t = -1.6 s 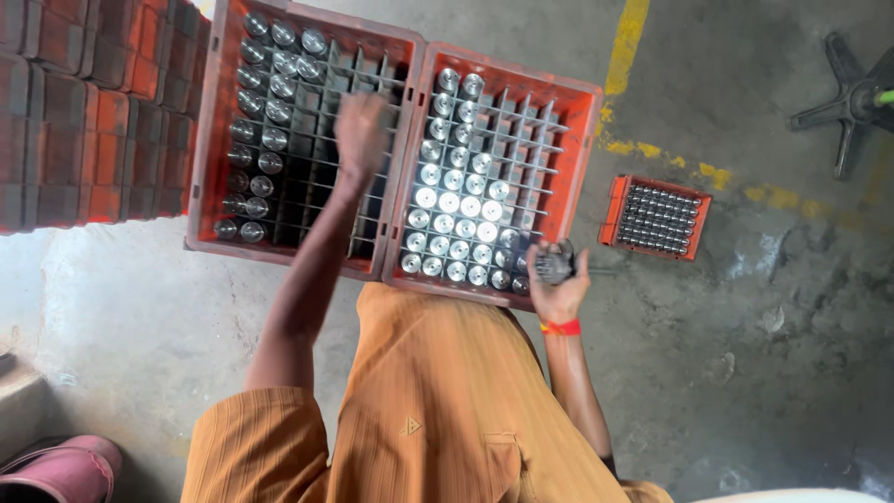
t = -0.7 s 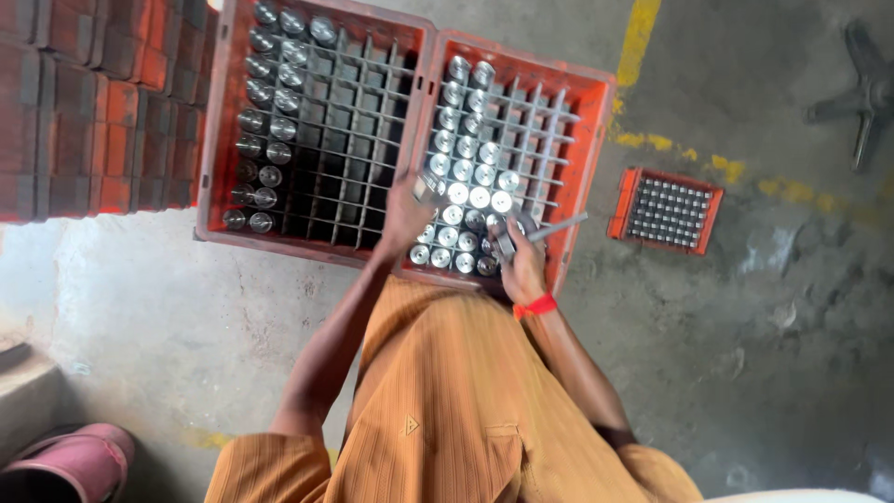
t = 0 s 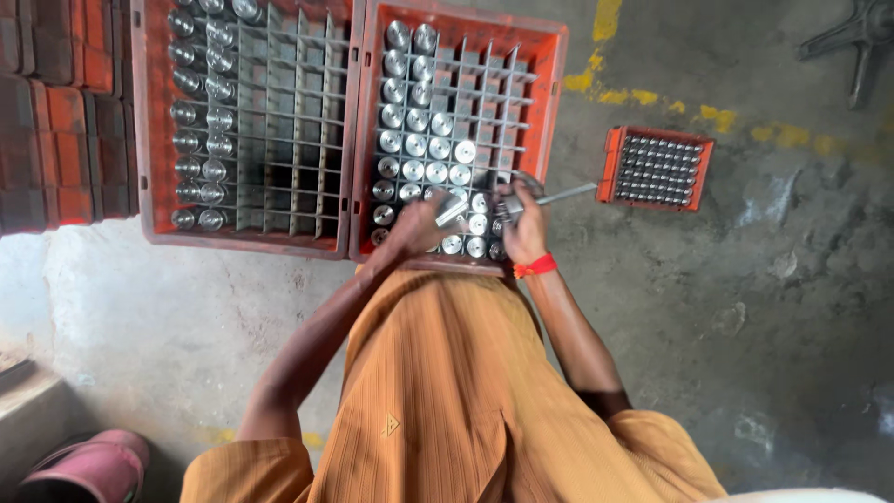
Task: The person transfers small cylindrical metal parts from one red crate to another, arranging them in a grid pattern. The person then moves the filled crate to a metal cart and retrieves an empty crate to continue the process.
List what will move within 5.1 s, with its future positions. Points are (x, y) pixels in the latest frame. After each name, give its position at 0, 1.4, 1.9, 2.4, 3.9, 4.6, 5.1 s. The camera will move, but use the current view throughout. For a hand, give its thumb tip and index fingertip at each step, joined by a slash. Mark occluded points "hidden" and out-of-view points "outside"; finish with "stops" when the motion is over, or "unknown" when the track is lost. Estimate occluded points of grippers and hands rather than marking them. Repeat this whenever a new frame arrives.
metal gauge with rod handle: (514, 205) (491, 240) (460, 216) (540, 205) (471, 219) (493, 219) (542, 210)
steel cylinder: (451, 211) (443, 95) stops
steel cylinder: (246, 7) (242, 66) (440, 231) (460, 177) (467, 125) stops
steel cylinder: (214, 169) (214, 169) (214, 169) (214, 169) (345, 163) (472, 234) (443, 68)
left hand: (471, 218)/(455, 183) (294, 76)/(277, 59) (446, 243)/(440, 223) (470, 192)/(460, 159) (379, 175)/(366, 187) (477, 256)/(469, 230) (441, 86)/(458, 57)
right hand: (519, 183)/(521, 175) (495, 217)/(486, 214) (458, 189)/(460, 184) (544, 183)/(545, 176) (466, 193)/(463, 190) (490, 195)/(488, 186) (549, 188)/(550, 182)

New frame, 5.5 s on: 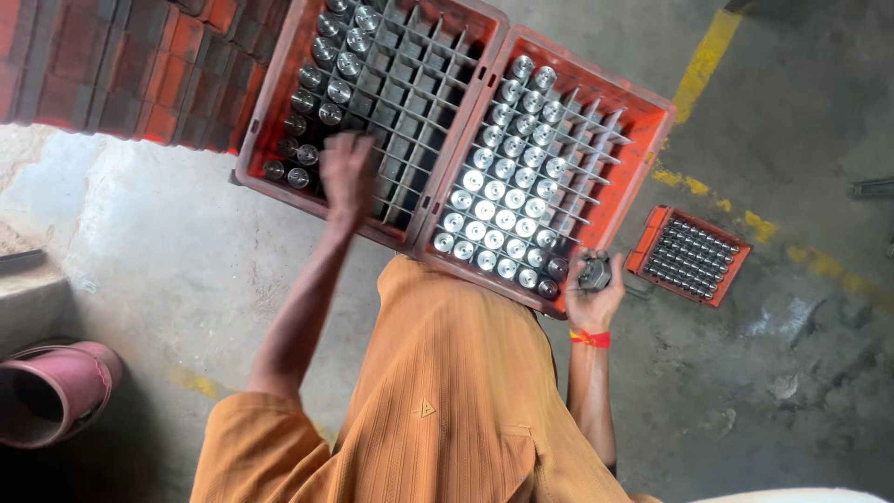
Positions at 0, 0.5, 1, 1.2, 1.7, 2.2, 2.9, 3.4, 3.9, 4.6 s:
metal gauge with rod handle: (594, 274) (544, 272) (533, 240) (531, 259) (612, 268) (584, 275) (544, 276) (537, 249) (593, 276) (595, 276)
steel cylinder: (307, 155) (270, 160) (500, 249) (504, 264) (536, 131) (565, 91) stops
steel cylinder: (298, 177) (298, 177) (298, 177) (298, 177) (298, 177) (298, 177) (270, 164) (512, 256) (527, 253) (556, 219)
left hand: (375, 166)/(380, 140) (314, 157)/(292, 141) (497, 260)/(496, 237) (505, 290)/(499, 271) (537, 151)/(537, 107) (445, 154)/(459, 136) (297, 165)/(279, 144) (511, 269)/(507, 250) (527, 278)/(531, 234) (353, 161)/(359, 135)
right hand: (620, 255)/(603, 258) (559, 248)/(542, 254) (539, 218)/(542, 211) (530, 235)/(532, 228) (627, 251)/(631, 245) (617, 262)/(600, 259) (561, 251)/(546, 253) (544, 224)/(545, 220) (604, 259)/(608, 250) (618, 258)/(601, 261)

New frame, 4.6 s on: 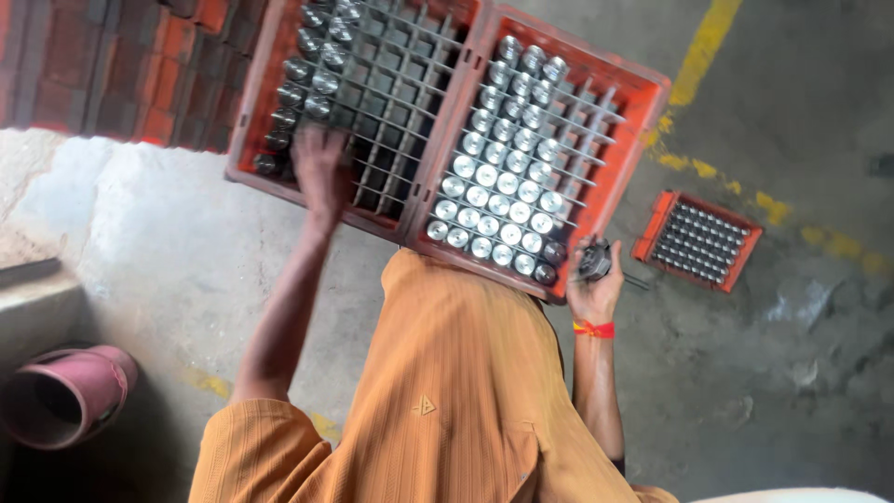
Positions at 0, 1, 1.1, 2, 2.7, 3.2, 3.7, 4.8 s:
metal gauge with rod handle: (596, 261) (528, 242) (530, 253) (587, 270) (543, 268) (536, 234) (557, 256) (565, 244)
steel cylinder: hidden (501, 252) (504, 259) (563, 182) stops
steel cylinder: (264, 163) (264, 163) (264, 163) (264, 163) (217, 162) (484, 232) (526, 261) (573, 158)
left hand: (346, 154)/(351, 127) (502, 272)/(495, 256) (507, 287)/(500, 269) (476, 191)/(492, 173) (268, 160)/(240, 142) (487, 236)/(486, 217) (525, 275)/(525, 251) (292, 121)/(268, 99)
right hand: (619, 242)/(602, 245) (532, 214)/(533, 211) (532, 225)/(534, 220) (616, 256)/(599, 247) (561, 247)/(546, 252) (551, 210)/(543, 209) (579, 231)/(569, 226) (584, 224)/(578, 224)

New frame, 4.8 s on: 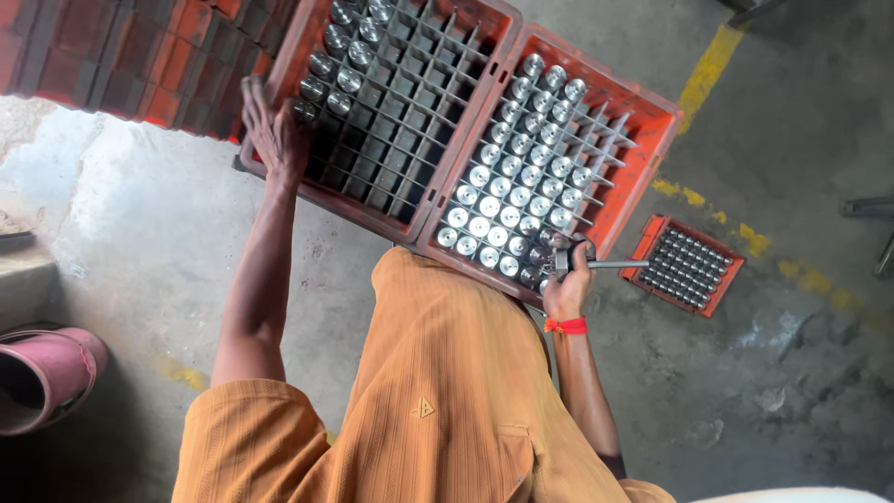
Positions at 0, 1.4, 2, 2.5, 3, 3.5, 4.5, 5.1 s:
metal gauge with rod handle: (564, 260) (605, 260) (583, 281) (548, 270) (537, 236) (572, 249) (571, 261) (535, 233)
steel cylinder: (302, 110) (531, 200) (573, 146) stops
steel cylinder: (338, 103) (338, 103) (338, 103) (321, 106) (498, 243) (521, 249) (586, 125) (586, 125)
steel cylinder: (311, 89) (311, 89) (311, 89) (311, 89) (311, 89) (311, 89) (311, 89) (459, 196)
left hand: (308, 116)/(287, 92) (535, 213)/(525, 186) (442, 143)/(452, 128) (350, 110)/(329, 86) (501, 255)/(499, 230) (529, 263)/(525, 225) (320, 97)/(304, 66) (471, 201)/(463, 178)
right hand: (584, 242)/(578, 241) (634, 245)/(621, 237) (606, 264)/(594, 260) (572, 250)/(560, 247) (556, 214)/(548, 213) (595, 232)/(586, 227) (595, 242)/(584, 240) (554, 210)/(548, 209)

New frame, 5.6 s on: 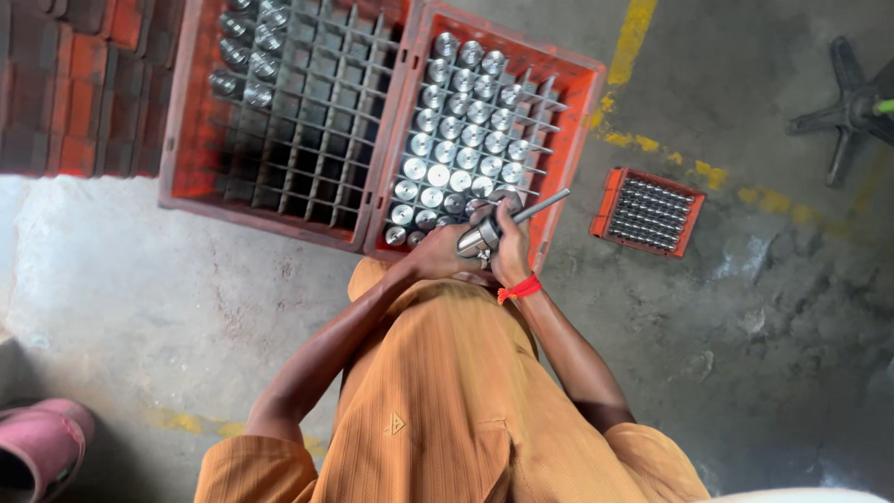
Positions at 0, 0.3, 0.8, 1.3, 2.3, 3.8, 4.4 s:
metal gauge with rod handle: (493, 229) (573, 222) (548, 247) (520, 241) (505, 227) (497, 238) (483, 234)
steel cylinder: (472, 242) (497, 112) (517, 70) stops
steel cylinder: (257, 95) (257, 95) (257, 95) (251, 94) (476, 238) (525, 126) (525, 126)
steel cylinder: (223, 82) (223, 82) (223, 82) (223, 82) (223, 82) (284, 132) (464, 247)
left hand: (478, 264)/(471, 238) (498, 135)/(490, 97) (405, 112)/(406, 98) (279, 104)/(247, 79) (484, 255)/(478, 226) (324, 139)/(320, 139) (467, 270)/(456, 255)
right hand: (508, 200)/(498, 200) (600, 203)/(586, 199) (567, 227)/(555, 224) (541, 217)/(528, 219) (528, 199)/(515, 200) (513, 213)/(506, 214) (491, 208)/(480, 213)

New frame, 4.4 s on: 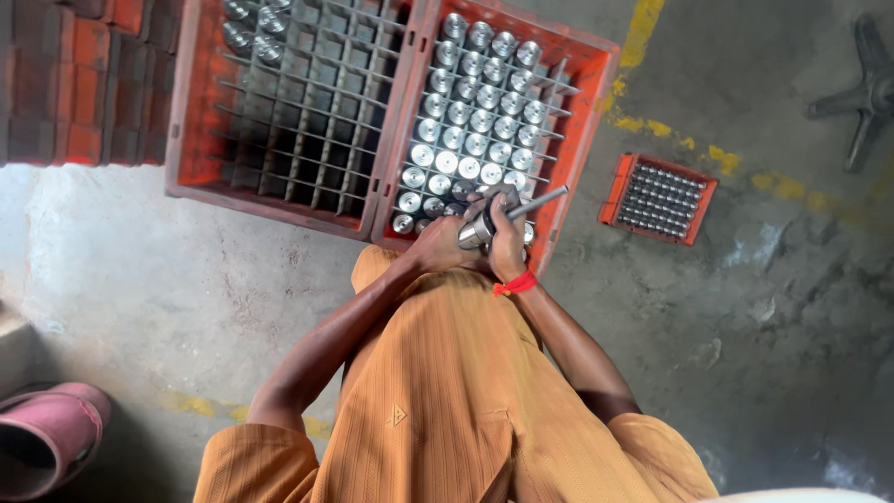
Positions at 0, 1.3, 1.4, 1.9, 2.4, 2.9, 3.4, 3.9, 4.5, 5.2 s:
metal gauge with rod handle: (492, 221) (535, 235) (531, 239) (497, 203) (511, 224) (564, 224) (537, 232) (496, 216) (489, 227) (555, 228)
steel cylinder: (472, 235) (532, 210) stops
steel cylinder: (267, 49) (267, 49) (256, 50) (435, 203) (487, 235) (538, 188) stops
steel cylinder: (236, 36) (236, 36) (236, 36) (236, 36) (236, 36) (236, 36) (236, 36) (334, 130) (472, 240) (547, 167)
left hand: (475, 257)/(464, 243) (287, 52)/(258, 30) (286, 51)/(258, 36) (450, 215)/(441, 183) (493, 259)/(492, 234) (486, 191)/(519, 168) (258, 42)/(221, 15) (368, 140)/(360, 139) (478, 265)/(474, 246) (493, 168)/(519, 151)
right hand: (500, 195)/(489, 199) (556, 213)/(545, 211) (553, 218)/(544, 215) (512, 179)/(504, 182) (529, 195)/(518, 197) (593, 203)/(578, 199) (563, 212)/(552, 210) (516, 191)/(508, 191) (502, 201)/(493, 202) (581, 208)/(567, 203)

